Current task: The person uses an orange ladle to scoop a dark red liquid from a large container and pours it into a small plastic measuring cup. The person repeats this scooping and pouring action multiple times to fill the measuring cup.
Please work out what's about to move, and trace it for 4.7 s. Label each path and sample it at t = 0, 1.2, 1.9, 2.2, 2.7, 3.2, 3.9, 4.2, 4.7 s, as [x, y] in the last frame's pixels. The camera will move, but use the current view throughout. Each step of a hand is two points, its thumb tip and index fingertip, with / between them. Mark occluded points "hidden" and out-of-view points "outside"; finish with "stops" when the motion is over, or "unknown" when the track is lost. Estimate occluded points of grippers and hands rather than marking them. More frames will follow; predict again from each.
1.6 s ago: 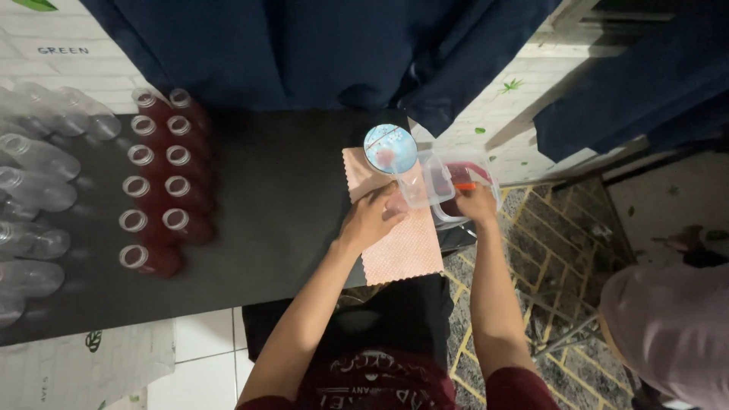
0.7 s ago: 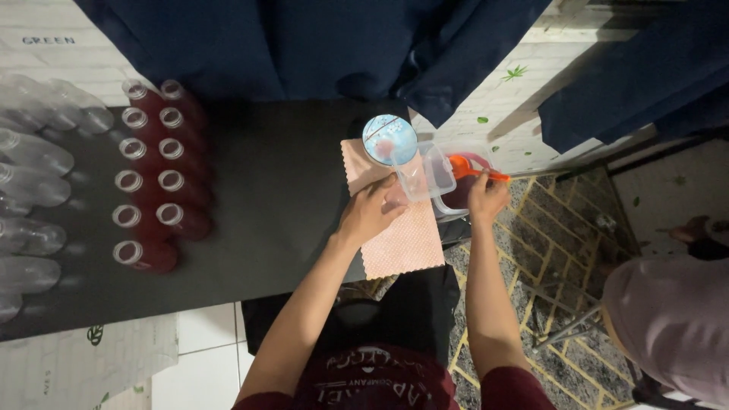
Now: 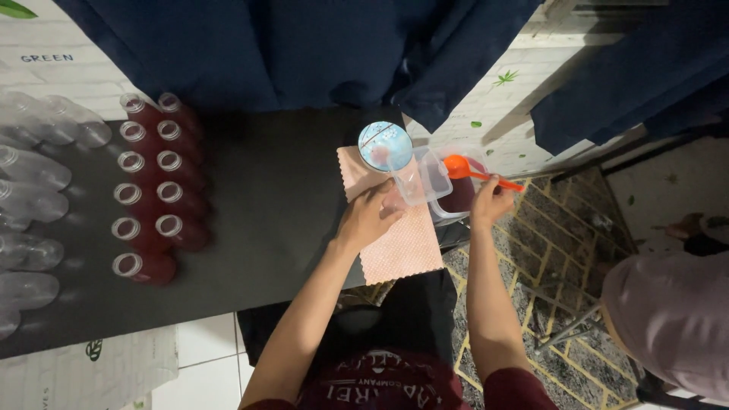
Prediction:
orange plastic ladle: [475, 174] [539, 160] [492, 163] [482, 168] [479, 167] [479, 167] [473, 173] stops
right hand: [495, 176]/[487, 181] [573, 164]/[560, 173] [532, 165]/[523, 165] [520, 171]/[513, 169] [518, 177]/[511, 172] [519, 182]/[514, 177] [482, 172]/[481, 177] [466, 172]/[465, 179] [460, 179]/[467, 185]

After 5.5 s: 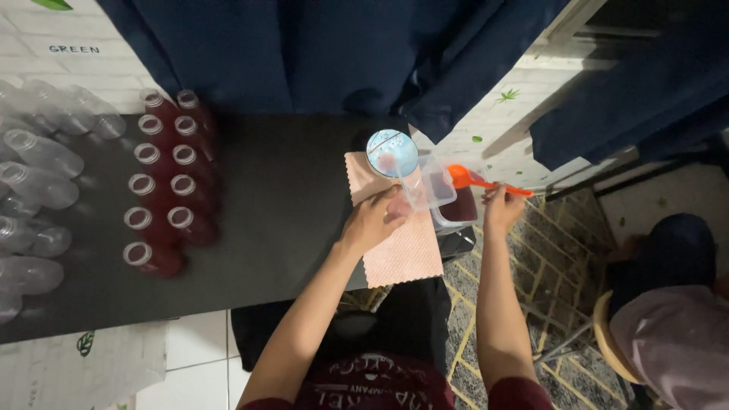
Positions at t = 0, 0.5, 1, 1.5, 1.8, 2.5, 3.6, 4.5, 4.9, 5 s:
orange plastic ladle: [482, 183] [498, 187] [522, 179] [526, 179] [542, 172] [503, 176] [494, 183] [531, 175] [493, 183] [482, 184]
right hand: [501, 187]/[494, 187] [521, 190]/[516, 192] [555, 180]/[545, 184] [562, 183]/[545, 183] [577, 178]/[567, 186] [542, 180]/[532, 181] [533, 194]/[525, 196] [566, 188]/[563, 194] [509, 180]/[505, 186] [494, 182]/[493, 189]

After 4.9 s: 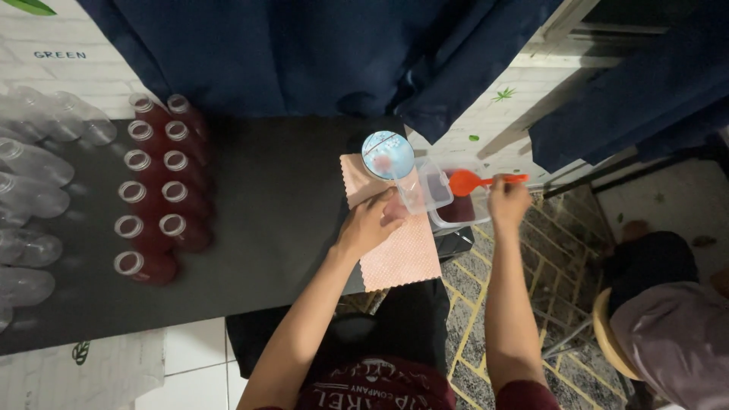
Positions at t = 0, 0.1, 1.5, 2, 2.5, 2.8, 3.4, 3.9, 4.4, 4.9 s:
orange plastic ladle: [483, 182] [472, 184] [457, 187] [465, 185] [471, 186] [478, 186] [506, 185] [532, 179] [530, 174] [487, 178]
right hand: [499, 179]/[495, 186] [484, 181]/[483, 188] [442, 199]/[447, 200] [469, 188]/[468, 196] [490, 190]/[481, 194] [498, 191]/[487, 195] [534, 190]/[529, 194] [565, 184]/[556, 188] [568, 183]/[556, 186] [526, 179]/[517, 182]

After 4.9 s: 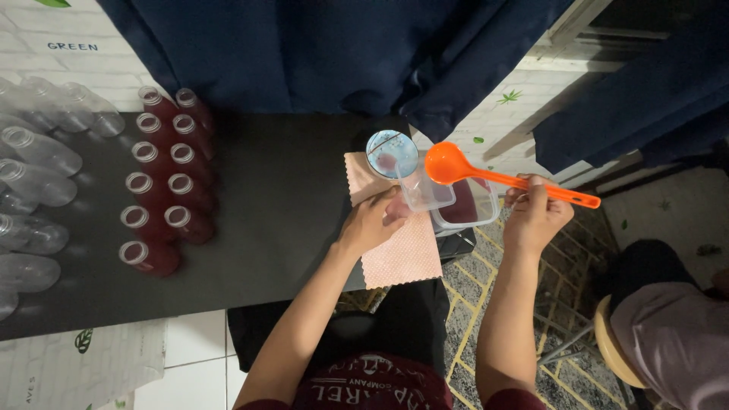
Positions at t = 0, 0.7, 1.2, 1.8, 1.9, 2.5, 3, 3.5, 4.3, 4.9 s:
orange plastic ladle: [493, 177] [491, 177] [493, 178] [492, 179] [492, 178] [500, 186] [467, 187] [468, 188] [468, 187] [473, 186]
right hand: [533, 178]/[523, 181] [532, 184]/[523, 183] [532, 189]/[527, 188] [528, 192]/[524, 189] [528, 191]/[523, 189] [524, 187]/[518, 188] [468, 187]/[465, 189] [460, 194]/[467, 201] [457, 192]/[463, 201] [487, 187]/[481, 192]

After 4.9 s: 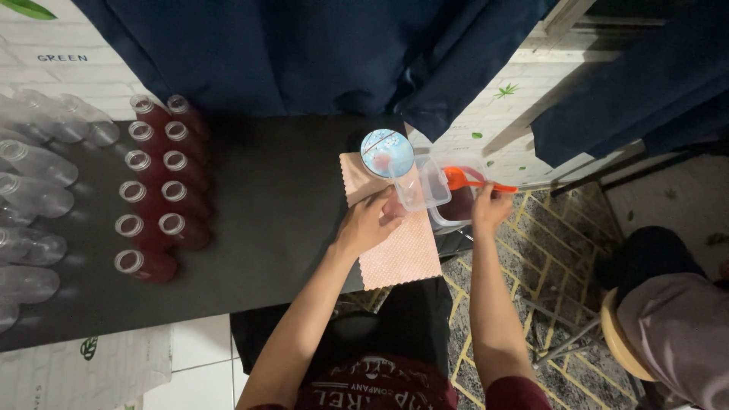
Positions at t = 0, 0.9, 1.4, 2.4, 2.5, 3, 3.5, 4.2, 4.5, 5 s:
orange plastic ladle: [474, 183] [503, 184] [543, 176] [508, 179] [499, 178] [487, 180] [489, 179] [489, 179] [515, 173] [470, 178]
right hand: [487, 184]/[482, 189] [527, 190]/[516, 195] [572, 184]/[563, 196] [548, 181]/[529, 184] [539, 179]/[527, 181] [522, 182]/[513, 181] [526, 186]/[517, 184] [528, 185]/[521, 184] [547, 177]/[539, 180] [477, 177]/[475, 181]

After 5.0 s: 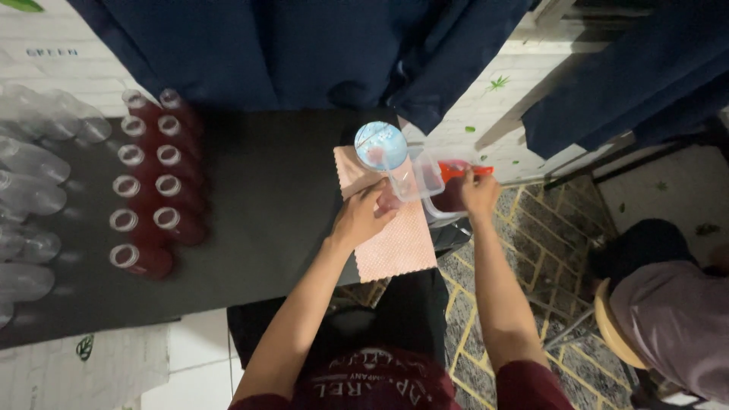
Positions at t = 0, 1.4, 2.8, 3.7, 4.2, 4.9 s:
orange plastic ladle: [462, 172] [461, 169] [453, 168] [460, 172] [467, 169] [493, 166]
right hand: [470, 170]/[467, 175] [458, 175]/[461, 185] [451, 177]/[455, 185] [475, 173]/[472, 177] [486, 173]/[477, 175] [517, 172]/[509, 172]

